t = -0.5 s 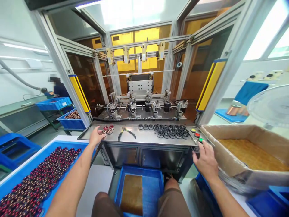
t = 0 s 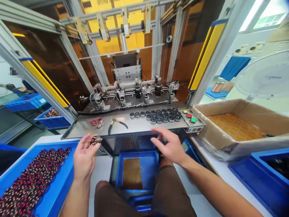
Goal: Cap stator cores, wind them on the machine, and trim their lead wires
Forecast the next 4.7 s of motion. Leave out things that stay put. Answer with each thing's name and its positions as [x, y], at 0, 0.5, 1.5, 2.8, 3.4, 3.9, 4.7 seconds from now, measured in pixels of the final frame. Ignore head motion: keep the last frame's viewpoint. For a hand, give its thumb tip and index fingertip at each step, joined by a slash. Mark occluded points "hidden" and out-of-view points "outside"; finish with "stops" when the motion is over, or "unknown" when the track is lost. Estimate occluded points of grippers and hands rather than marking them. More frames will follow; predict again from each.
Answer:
copper-wound stator: [94, 141] [121, 167] [124, 165] [130, 171] [130, 174] [130, 177] [127, 176]
left hand: [99, 145]/[89, 137] [123, 174]/[111, 159] [127, 171]/[112, 152] [130, 179]/[119, 155] [135, 179]/[129, 163] [134, 180]/[129, 166] [132, 180]/[127, 166]
right hand: [155, 140]/[155, 132] [122, 166]/[130, 173] [137, 191]/[134, 188] [137, 167]/[142, 172] [136, 177]/[141, 172] [138, 177]/[141, 165] [137, 172]/[141, 178]

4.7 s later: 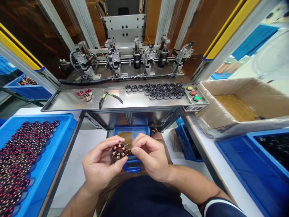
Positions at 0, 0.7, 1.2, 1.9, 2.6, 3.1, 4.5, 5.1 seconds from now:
copper-wound stator: [119, 151] [120, 154] [119, 156] [124, 159] [123, 155] [127, 151] [128, 152] [125, 154]
left hand: [125, 156]/[119, 143] [127, 161]/[124, 147] [126, 160]/[120, 146] [130, 171]/[130, 151] [131, 165]/[117, 148] [119, 158]/[130, 144] [129, 161]/[121, 148] [117, 171]/[120, 140]
right hand: [132, 150]/[136, 155] [136, 153]/[133, 149] [135, 167]/[131, 162] [133, 172]/[133, 172] [136, 157]/[132, 158] [138, 153]/[135, 153] [136, 142]/[139, 153] [136, 151]/[134, 154]

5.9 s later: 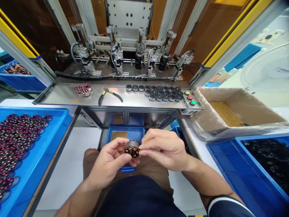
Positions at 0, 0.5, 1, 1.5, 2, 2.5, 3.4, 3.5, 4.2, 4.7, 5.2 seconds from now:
copper-wound stator: [132, 149] [132, 162] [125, 169] [116, 157] [121, 151] [113, 138] [129, 151] [127, 150] [125, 151] [127, 165] [114, 159]
left hand: [131, 155]/[132, 145] [126, 150]/[144, 166] [111, 149]/[131, 155] [103, 157]/[116, 140] [129, 167]/[122, 141] [115, 148]/[106, 138] [129, 160]/[128, 141] [128, 157]/[128, 139] [126, 157]/[128, 143] [121, 166]/[131, 159] [111, 165]/[116, 155]
right hand: [141, 154]/[139, 153] [142, 159]/[138, 163] [135, 155]/[135, 165] [132, 149]/[132, 161] [135, 146]/[136, 154] [118, 147]/[123, 156] [131, 160]/[133, 144] [131, 165]/[134, 145] [150, 142]/[149, 143] [150, 152]/[145, 152] [124, 165]/[125, 164]

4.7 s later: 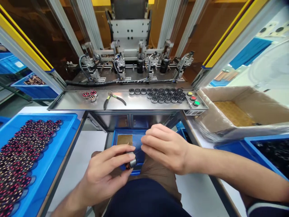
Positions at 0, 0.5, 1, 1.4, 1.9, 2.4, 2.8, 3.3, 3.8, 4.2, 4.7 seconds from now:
copper-wound stator: [131, 163] [119, 158] [88, 150] [83, 155] [105, 144] [109, 147] [108, 148] [108, 151] [109, 152] [112, 154] [113, 153]
green-and-black cutting pliers: [112, 98] [112, 98] [112, 100] [118, 97] [137, 163] [133, 165] [136, 163] [132, 166] [135, 163] [132, 165] [142, 156]
left hand: [125, 165]/[134, 158] [117, 164]/[121, 154] [90, 153]/[86, 142] [80, 155]/[80, 150] [108, 148]/[104, 137] [112, 152]/[108, 139] [110, 152]/[106, 141] [106, 153]/[105, 148] [108, 156]/[108, 150] [109, 160]/[109, 153] [113, 161]/[104, 150]
right hand: [151, 151]/[147, 151] [128, 163]/[129, 163] [99, 107]/[110, 94] [118, 105]/[115, 97] [139, 180]/[129, 155] [137, 177]/[123, 155] [140, 173]/[126, 154] [139, 178]/[122, 157] [140, 172]/[126, 151] [140, 176]/[124, 153] [146, 168]/[133, 146]

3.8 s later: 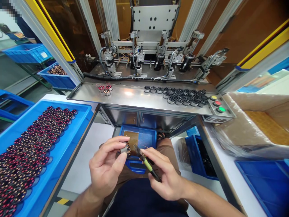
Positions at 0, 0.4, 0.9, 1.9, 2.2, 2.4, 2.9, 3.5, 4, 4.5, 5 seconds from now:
copper-wound stator: [125, 149] [128, 151] [128, 151] [129, 152] [128, 152] [128, 151] [123, 151] [40, 155] [47, 154] hidden hidden
green-and-black cutting pliers: [147, 163] [144, 165] [154, 157] [153, 173] [151, 172] [151, 171] [148, 153] [128, 93] [129, 94] [128, 94] [127, 92]
red-wound stator: [102, 88] [102, 88] [102, 88] [102, 88] [102, 88] [102, 88] [102, 88] [102, 88] [102, 88] [102, 88] [88, 82]
left hand: [123, 153]/[124, 147] [124, 156]/[126, 150] [126, 158]/[122, 146] [123, 159]/[121, 151] [123, 159]/[120, 151] [123, 159]/[120, 150] [121, 158]/[111, 145] [53, 154]/[47, 147] [54, 151]/[50, 147] [98, 85]/[97, 83] [94, 80]/[87, 73]
right hand: [153, 175]/[142, 151] [152, 178]/[140, 153] [158, 171]/[147, 146] [166, 200]/[149, 163] [159, 198]/[143, 161] [159, 196]/[142, 159] [152, 165]/[141, 145] [128, 98]/[129, 92] [128, 99]/[129, 94] [127, 98]/[129, 94] [125, 93]/[127, 89]

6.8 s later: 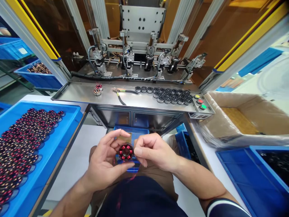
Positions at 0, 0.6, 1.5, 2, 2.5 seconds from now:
red-wound stator: [126, 152] [131, 150] [128, 152] [126, 153] [120, 150]
left hand: [131, 161]/[121, 131] [129, 158]/[121, 134] [131, 158]/[127, 144] [129, 159]/[125, 145] [126, 157]/[120, 142]
right hand: [133, 151]/[139, 157] [140, 159]/[144, 151] [136, 150]/[139, 152] [134, 148]/[136, 148] [131, 158]/[132, 155]

